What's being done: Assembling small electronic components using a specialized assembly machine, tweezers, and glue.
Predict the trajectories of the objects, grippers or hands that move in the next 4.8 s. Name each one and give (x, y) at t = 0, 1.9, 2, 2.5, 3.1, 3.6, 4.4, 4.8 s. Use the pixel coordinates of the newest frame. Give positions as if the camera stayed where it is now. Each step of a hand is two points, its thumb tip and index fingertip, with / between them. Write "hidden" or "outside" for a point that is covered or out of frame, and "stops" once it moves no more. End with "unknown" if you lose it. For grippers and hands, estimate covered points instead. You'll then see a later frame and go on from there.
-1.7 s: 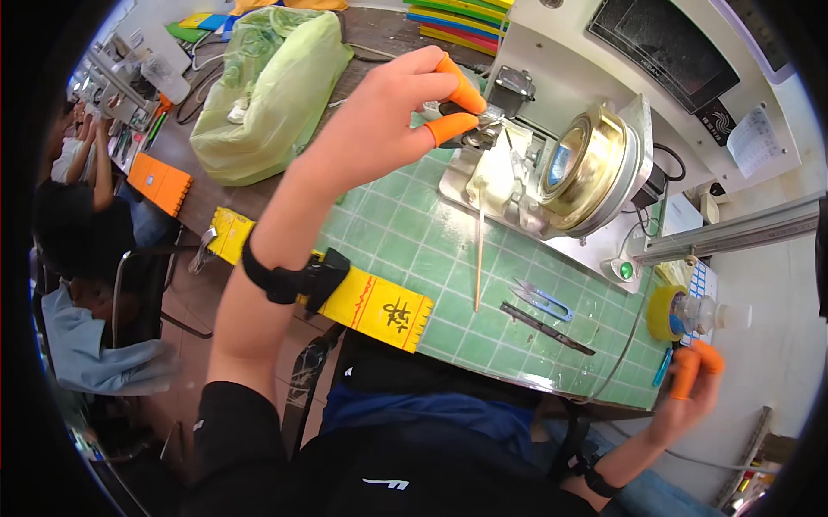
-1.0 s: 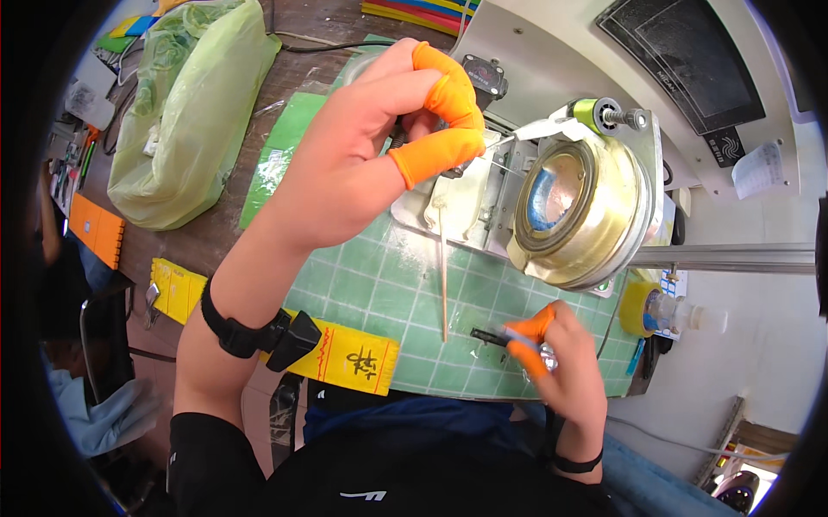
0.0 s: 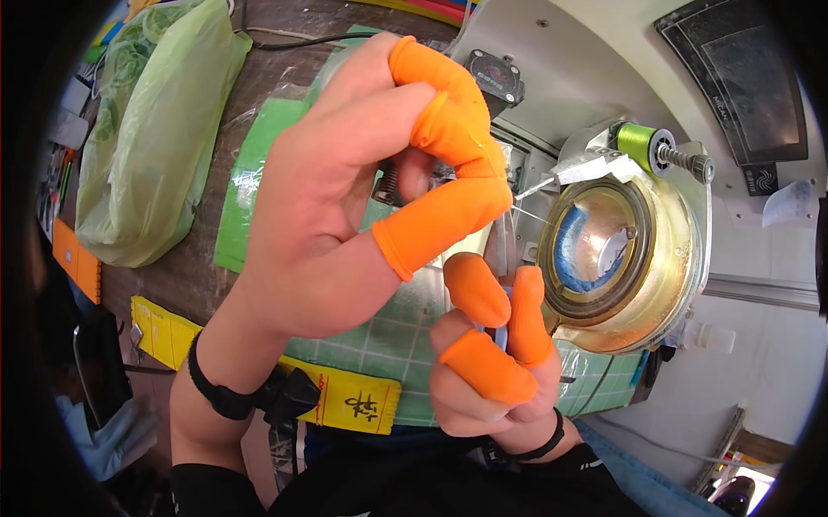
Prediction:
blue thread snips: (502, 282) (548, 365) (555, 366) (545, 362) stops
left hand: (466, 215)/(465, 189) (230, 158)/(245, 131) (235, 158)/(250, 132) (132, 272)/(122, 237) (329, 280)/(392, 170) (398, 198)/(442, 140) (460, 205)/(473, 180) (459, 209)/(470, 177)
right hand: (537, 258)/(491, 314) (537, 370)/(540, 354) (541, 367)/(542, 351) (534, 370)/(546, 344) (410, 368)/(409, 309) (501, 210)/(501, 183) (506, 214)/(505, 192) (468, 215)/(480, 179)

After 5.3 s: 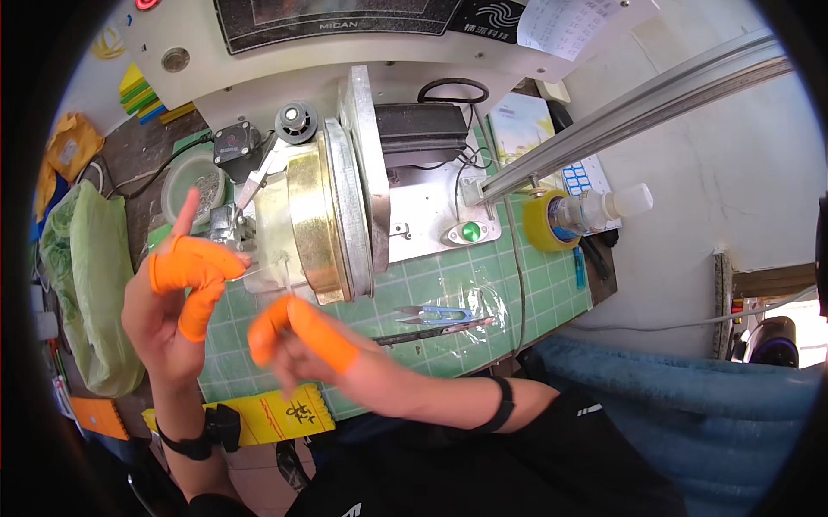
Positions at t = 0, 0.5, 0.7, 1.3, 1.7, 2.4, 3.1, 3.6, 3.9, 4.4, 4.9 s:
black tweezers: (431, 332) (431, 332) (431, 332) (431, 332) (431, 332) (431, 332) (431, 332) (426, 350) (487, 439) (269, 325) (280, 304)
small white glue bottle: (629, 202) (636, 194) (707, 202) (417, 143) (409, 139) (567, 255) (638, 203) stops
thin line with small metal hook: hidden (270, 272) (265, 275) (260, 278) (257, 279) hidden hidden (255, 267) (254, 276) (263, 282) (254, 278)
left hand: (223, 284)/(217, 281) (243, 283)/(234, 278) (244, 286)/(234, 277) (245, 287)/(232, 276) (246, 288)/(232, 279) (241, 303)/(226, 284) (191, 279)/(181, 256) (239, 280)/(227, 261) (243, 286)/(225, 278) (246, 287)/(229, 282) (248, 291)/(231, 282)
right hand: (300, 313)/(267, 344) (643, 197)/(645, 174) (721, 201)/(712, 171) (473, 115)/(390, 55) (405, 119)/(426, 52) (672, 233)/(568, 160) (622, 229)/(622, 218) (451, 352)/(445, 342) (465, 419)/(467, 412) (278, 326)/(293, 213) (277, 293)/(279, 235)

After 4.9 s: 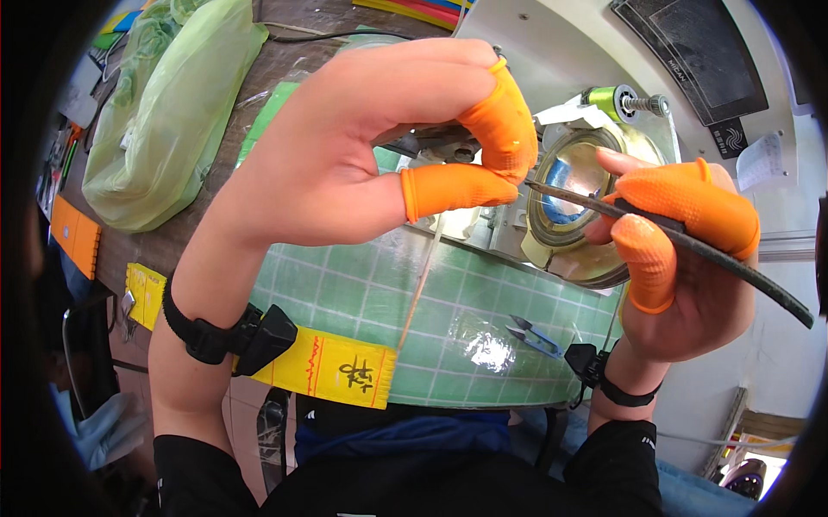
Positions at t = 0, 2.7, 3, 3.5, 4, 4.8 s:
black tweezers: (673, 233) (497, 359) stops
left hand: (488, 198)/(485, 174) (418, 156)/(430, 141) (370, 133)/(358, 117) (368, 137)/(353, 118) (397, 155)/(395, 135) (89, 177)/(97, 103)

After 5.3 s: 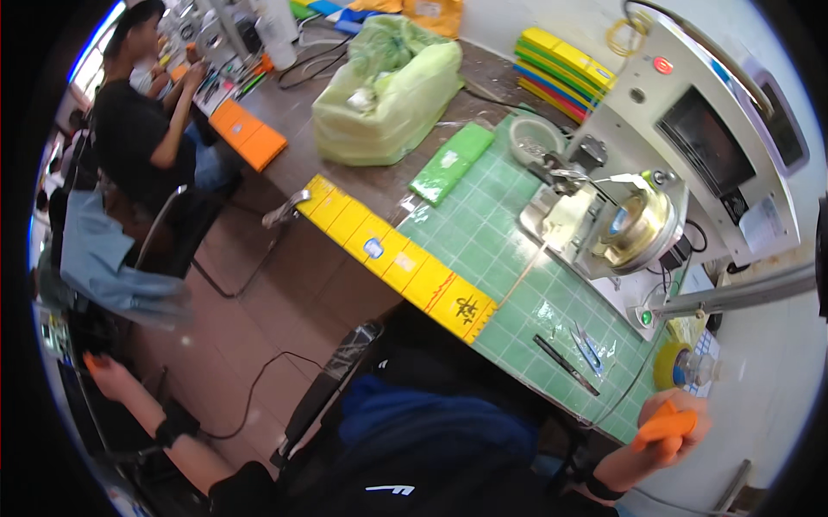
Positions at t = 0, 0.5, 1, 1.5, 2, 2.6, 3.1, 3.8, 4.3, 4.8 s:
thin line with small metal hook: hidden (462, 388) (466, 398) (455, 375) (463, 336) (430, 303) hidden hidden hidden hidden
left hand: (98, 354)/(86, 350) (438, 391)/(424, 382) (443, 411)/(434, 383) (438, 379)/(428, 353) (445, 346)/(440, 322) (417, 324)/(410, 267) (313, 271)/(305, 246) (302, 234)/(305, 216) (304, 230)/(304, 216) (266, 229)/(267, 211)
right hand: (665, 428)/(654, 412) (467, 441)/(484, 388) (457, 404)/(462, 376) (442, 387)/(463, 354) (430, 350)/(456, 308) (440, 332)/(435, 296) (418, 326)/(423, 263) (449, 336)/(440, 271) (448, 335)/(441, 270) (433, 337)/(438, 271)

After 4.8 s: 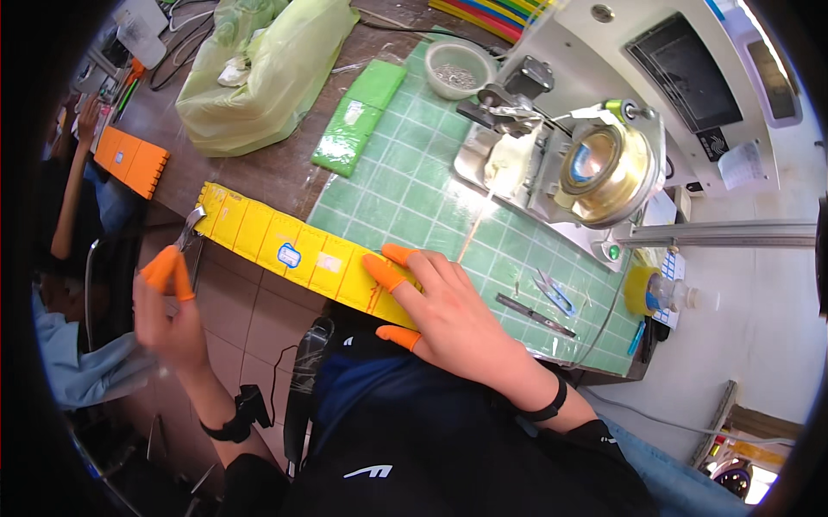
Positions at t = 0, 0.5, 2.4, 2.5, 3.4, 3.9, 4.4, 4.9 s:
left hand: (180, 269)/(173, 252) (582, 512)/(518, 504) (452, 87)/(456, 78) (453, 86)/(457, 79) (460, 52)/(469, 48) (467, 59)/(467, 48) (457, 51)/(464, 50) (469, 69)/(484, 64)
right hand: (390, 329)/(376, 259) (476, 349)/(479, 308) (475, 283)/(480, 233) (474, 282)/(480, 232) (473, 285)/(480, 229) (491, 286)/(496, 238) (505, 288)/(510, 261) (507, 290)/(513, 264)

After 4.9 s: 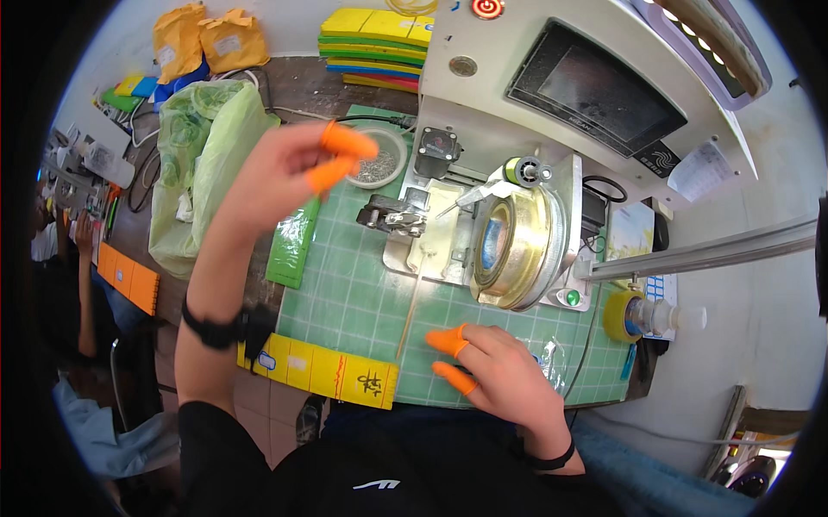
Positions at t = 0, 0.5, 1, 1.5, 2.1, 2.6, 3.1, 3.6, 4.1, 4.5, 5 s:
tiny metal hook: hidden hidden hidden (401, 360) (437, 237) (437, 229) (437, 218) hidden hidden hidden (436, 217)
left hand: (351, 177)/(366, 163) (382, 354)/(378, 345) (381, 365)/(369, 355) (392, 370)/(386, 354) (386, 219)/(393, 206) (410, 208)/(416, 196) (405, 213)/(412, 201) (402, 221)/(411, 203) (393, 240)/(399, 224) (397, 239)/(404, 224) (387, 246)/(390, 228)
right hand: (442, 370)/(445, 346) (395, 377)/(393, 350) (395, 373)/(394, 352) (405, 370)/(418, 359) (418, 262)/(433, 234) (441, 241)/(440, 230) (443, 230)/(439, 219) (428, 226)/(440, 217) (428, 227)/(442, 219) (429, 227)/(443, 218) (463, 227)/(445, 210)

